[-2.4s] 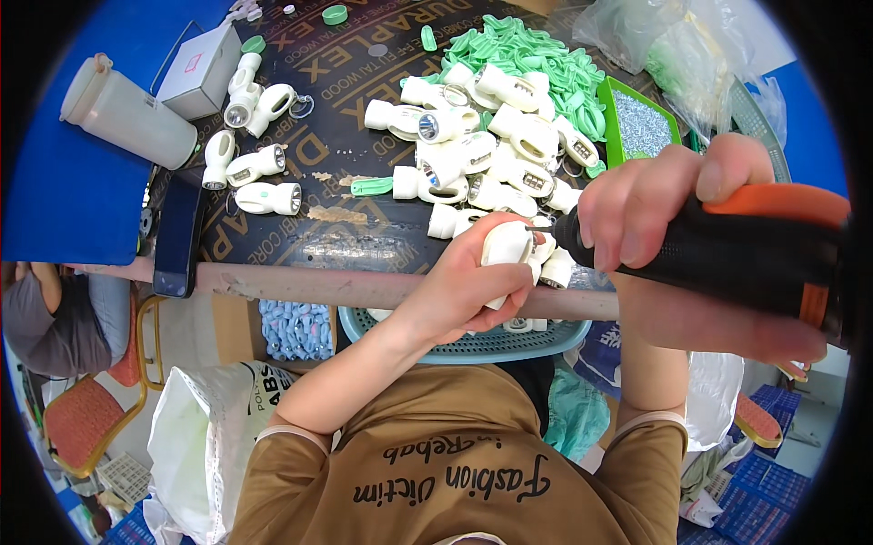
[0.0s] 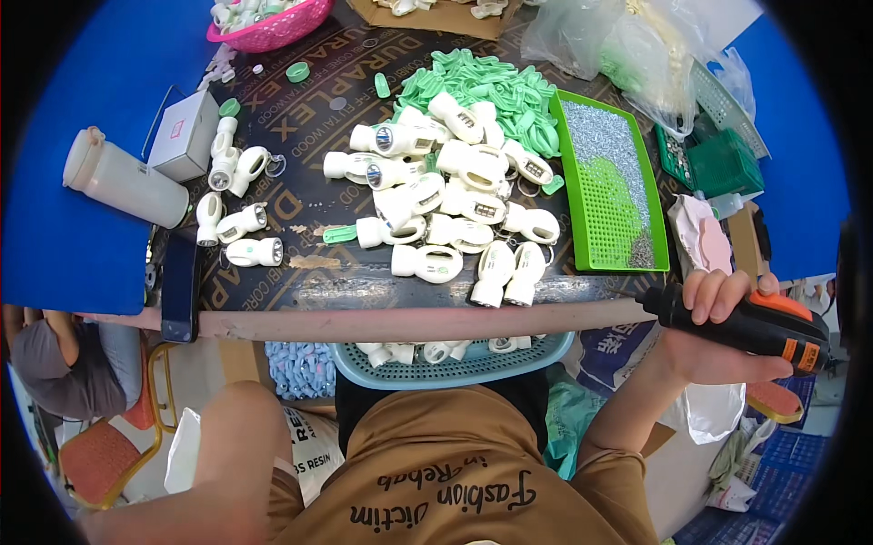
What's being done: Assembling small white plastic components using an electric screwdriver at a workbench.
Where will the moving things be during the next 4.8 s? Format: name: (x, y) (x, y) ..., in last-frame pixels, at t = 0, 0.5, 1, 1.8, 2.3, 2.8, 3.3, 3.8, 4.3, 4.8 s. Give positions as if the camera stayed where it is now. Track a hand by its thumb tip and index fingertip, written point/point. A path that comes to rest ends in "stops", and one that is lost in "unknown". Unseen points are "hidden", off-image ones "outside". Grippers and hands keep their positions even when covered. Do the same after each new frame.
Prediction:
black and orange electric screwdriver: (739, 322) (737, 322) (738, 328) (743, 277) (715, 186) (710, 182) (707, 177) (668, 201) (609, 188) (585, 203)
white plastic mini flashlight: (254, 252) (254, 252) (254, 252) (232, 239) (473, 313) (472, 283) (459, 287) (469, 286) stops
right hand: (785, 385)/(763, 276) (783, 389)/(764, 277) (776, 393)/(762, 281) (788, 318)/(750, 227) (754, 200)/(710, 155) (748, 188)/(704, 153) (756, 188)/(708, 147) (815, 268)/(668, 93) (806, 278)/(583, 65) (788, 345)/(541, 96)

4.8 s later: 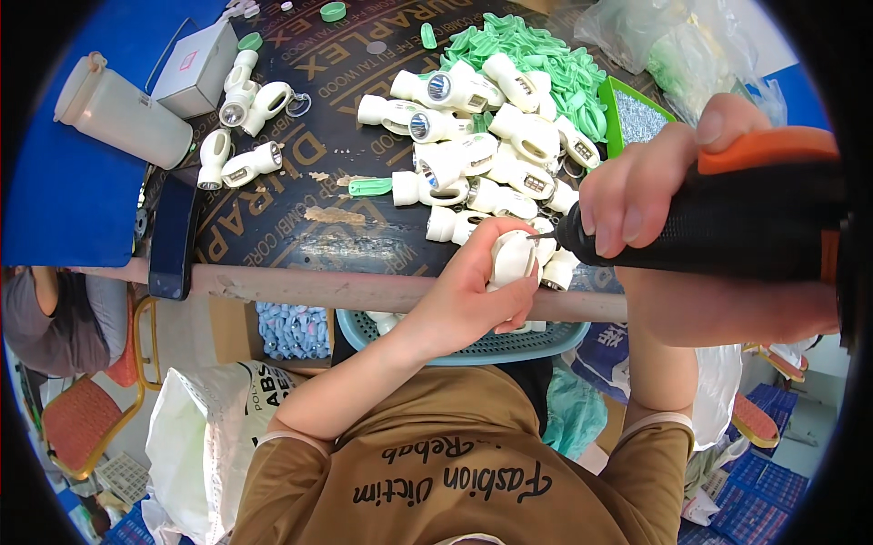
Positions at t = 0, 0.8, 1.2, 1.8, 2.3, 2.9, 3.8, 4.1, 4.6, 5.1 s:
black and orange electric screwdriver: (723, 215) (712, 270) (751, 299) (724, 338) (727, 326) (765, 314) (747, 193) (746, 195) (747, 195) hidden
white plastic mini flashlight: (513, 266) (508, 268) (528, 272) (537, 171) (537, 104) stops
white plastic mini flashlight: (240, 69) (240, 69) (240, 69) (240, 69) (293, 66) (423, 78) (511, 251) (505, 257) (500, 260) hidden
left hand: (536, 284)/(538, 237) (533, 285)/(532, 247) (545, 294)/(552, 247) (541, 102)/(541, 74) (245, 50)/(247, 48) (358, 67)/(377, 72) (533, 261)/(538, 232) (526, 268)/(529, 223) (526, 272)/(522, 225) unknown

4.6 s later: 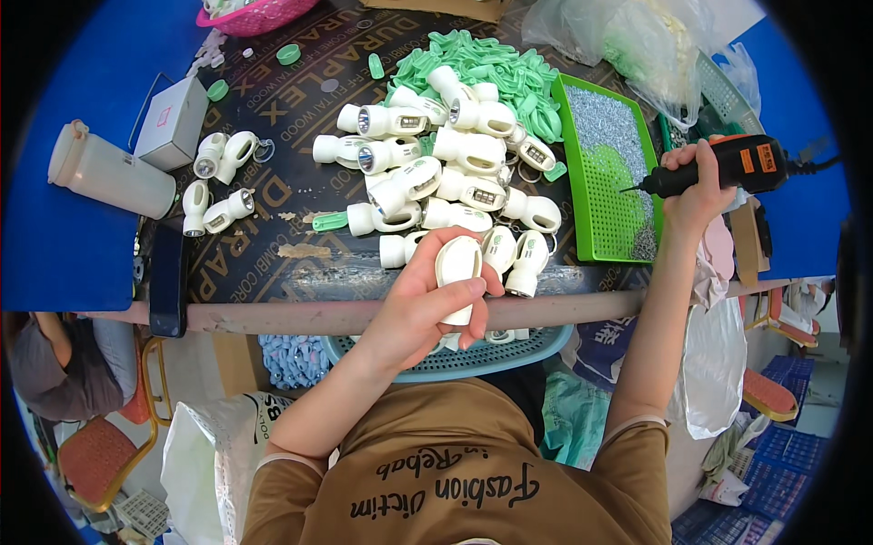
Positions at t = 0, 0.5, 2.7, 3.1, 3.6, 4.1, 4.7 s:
black and orange electric screwdriver: (718, 168) hidden (629, 205) (617, 220) (682, 261) (729, 301) (739, 206)
white plastic mini flashlight: (458, 275) hidden (464, 278) (462, 279) (464, 283) (407, 201) (345, 117)
white plastic mini flashlight: (210, 155) (210, 155) (210, 155) (210, 155) (210, 155) (210, 155) (266, 181)

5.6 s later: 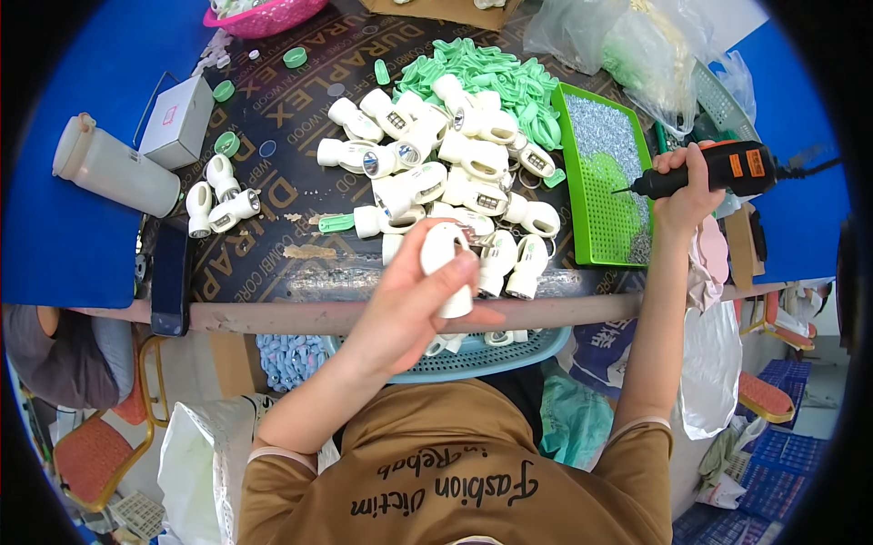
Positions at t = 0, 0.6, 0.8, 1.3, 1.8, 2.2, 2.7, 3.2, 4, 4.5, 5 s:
black and orange electric screwdriver: (709, 172) (729, 190) (692, 195) (674, 187) (668, 181) (658, 181) (651, 189) (645, 222) (639, 274) (739, 312) (739, 294)
white plastic mini flashlight: (446, 267) (469, 275) (471, 273) (471, 271) (472, 273) (473, 274) (473, 274) (472, 274) (472, 279) (494, 224) (414, 76)
left hand: (468, 258)/(467, 234) (501, 279)/(500, 239) (502, 283)/(502, 244) (500, 277)/(501, 242) (501, 277)/(501, 242) (501, 278)/(500, 242) (501, 279)/(501, 243) (499, 281)/(500, 246) (496, 288)/(492, 253) (498, 233)/(493, 192) (285, 90)/(278, 85)
right hand: (691, 146)/(700, 143) (745, 164)/(740, 129) (721, 174)/(701, 105) (680, 156)/(657, 88) (681, 154)/(658, 78) (672, 158)/(649, 75) (645, 158)/(621, 65) (608, 195)/(617, 118) (590, 236)/(615, 184) (770, 311)/(764, 255) (750, 278)/(742, 247)

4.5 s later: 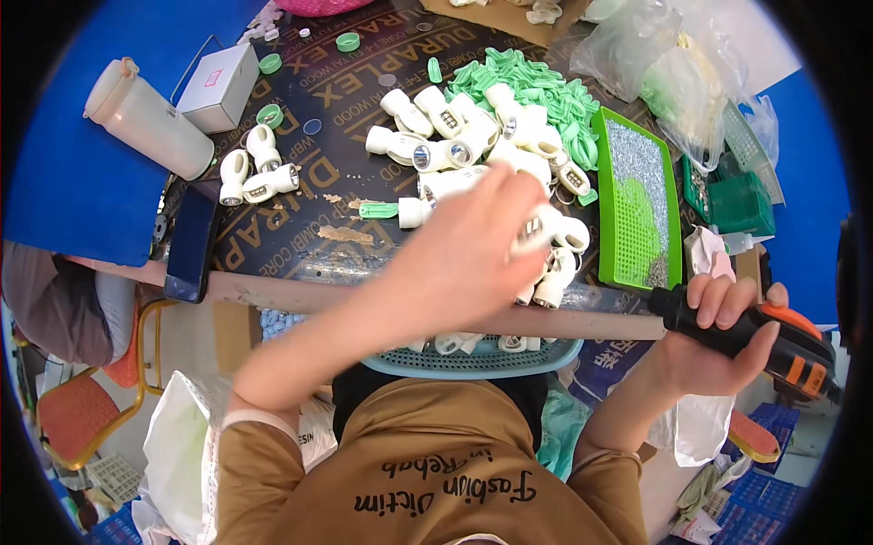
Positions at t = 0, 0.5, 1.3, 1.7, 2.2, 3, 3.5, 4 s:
black and orange electric screwdriver: (747, 338) (747, 325) (732, 206) (732, 212) (758, 236) (727, 305) (697, 291) (689, 323)
white plastic mini flashlight: (533, 232) (467, 78) stops
white plastic mini flashlight: (263, 147) (266, 129) (270, 102) (462, 253) (507, 276) (518, 278) stops
left hand: (539, 240)/(539, 201) (341, 70)/(333, 64) (266, 76)/(265, 70) (430, 207)/(483, 203) (525, 288)/(538, 238) (547, 304)/(544, 262) (549, 300)/(548, 262) (546, 298)/(540, 266)
right hand: (775, 339)/(774, 289) (758, 311)/(753, 282) (747, 193)/(724, 184) (748, 200)/(727, 189) (816, 276)/(775, 190) (789, 449)/(790, 298) (740, 472)/(738, 251) (710, 463)/(715, 260)

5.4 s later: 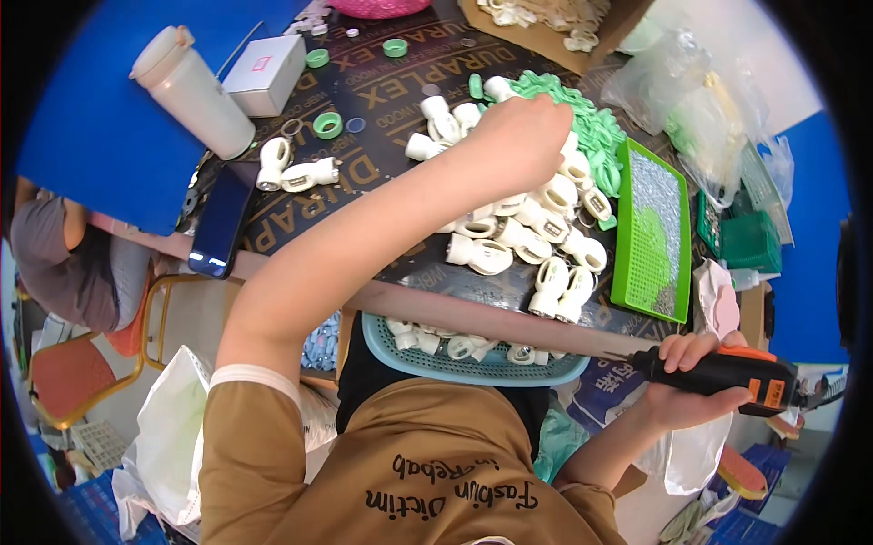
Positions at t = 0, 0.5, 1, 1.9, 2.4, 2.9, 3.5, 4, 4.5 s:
black and orange electric screwdriver: (718, 376) (706, 363) (765, 314) (736, 233) (743, 230) (750, 265) (734, 265) (710, 264) (717, 303)
white plastic mini flashlight: (310, 174) (318, 171) (480, 214) (541, 282) (540, 287) (539, 280) (525, 290) stops
left hand: (559, 157)/(555, 127) (318, 190)/(332, 149) (452, 216)/(441, 175) (550, 285)/(562, 263) (551, 292)/(562, 266) (549, 268)/(561, 255) (540, 300)/(561, 306) (540, 300)/(562, 314) (538, 326)/(564, 310)
right hand: (749, 403)/(729, 332) (691, 358)/(710, 321) (792, 356)/(779, 278) (752, 220)/(734, 207) (769, 223)/(745, 200) (818, 325)/(785, 224) unknown

